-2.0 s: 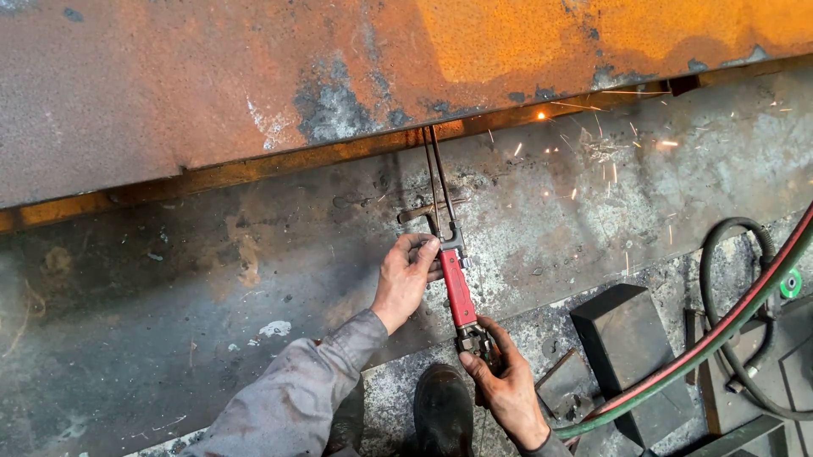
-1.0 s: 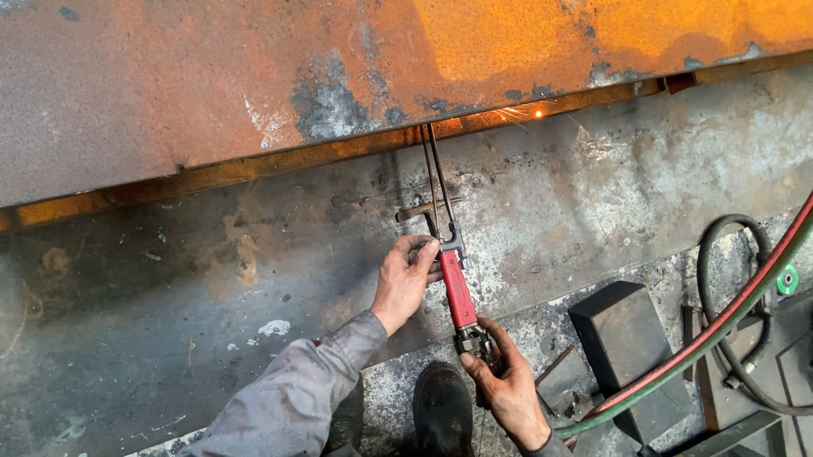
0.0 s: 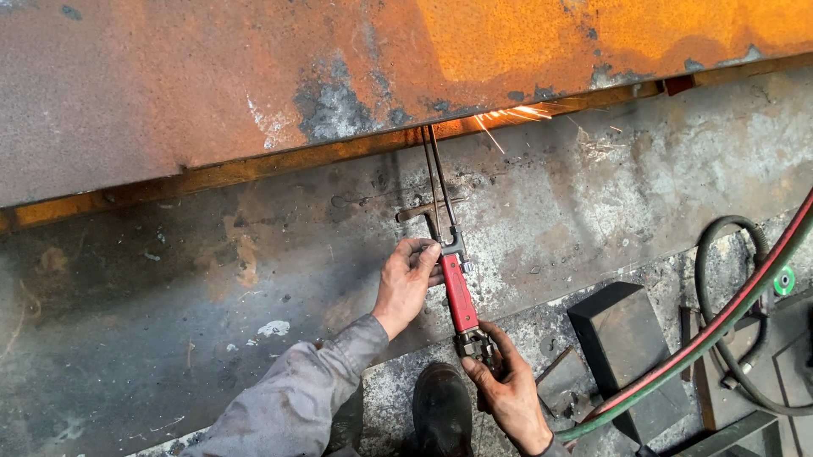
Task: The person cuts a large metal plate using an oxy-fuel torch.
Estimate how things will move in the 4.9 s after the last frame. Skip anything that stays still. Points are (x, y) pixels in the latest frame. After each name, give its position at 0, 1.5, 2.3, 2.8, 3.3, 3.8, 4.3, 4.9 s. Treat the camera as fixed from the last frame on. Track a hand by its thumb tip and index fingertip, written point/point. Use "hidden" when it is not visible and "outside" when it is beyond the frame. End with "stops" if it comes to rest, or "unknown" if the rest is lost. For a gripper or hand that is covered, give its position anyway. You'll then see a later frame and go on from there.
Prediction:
right hand: (465, 362)/(479, 325) (466, 365)/(480, 324) (468, 366)/(484, 328) (470, 367)/(485, 329) (468, 366)/(483, 327) (479, 358)/(492, 322) (485, 357)/(494, 320) (477, 361)/(487, 318)

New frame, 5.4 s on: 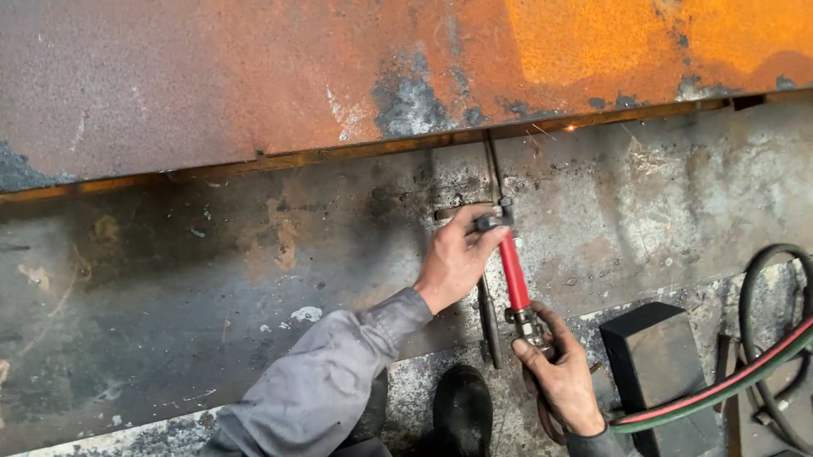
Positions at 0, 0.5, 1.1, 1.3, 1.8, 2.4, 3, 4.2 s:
red-handled oxy-fuel cutting torch: (511, 260) (560, 241) (552, 241) stops
left hand: (501, 233)/(494, 216) (565, 200)/(561, 174) (560, 198)/(554, 168) (561, 198)/(554, 175) (561, 200)/(554, 175) (561, 203)/(556, 176) (557, 204)/(557, 172) (556, 205)/(554, 182)
right hand: (517, 347)/(532, 307) (561, 315)/(561, 293) (560, 315)/(556, 291) (559, 317)/(556, 291) (559, 318)/(554, 297) stops

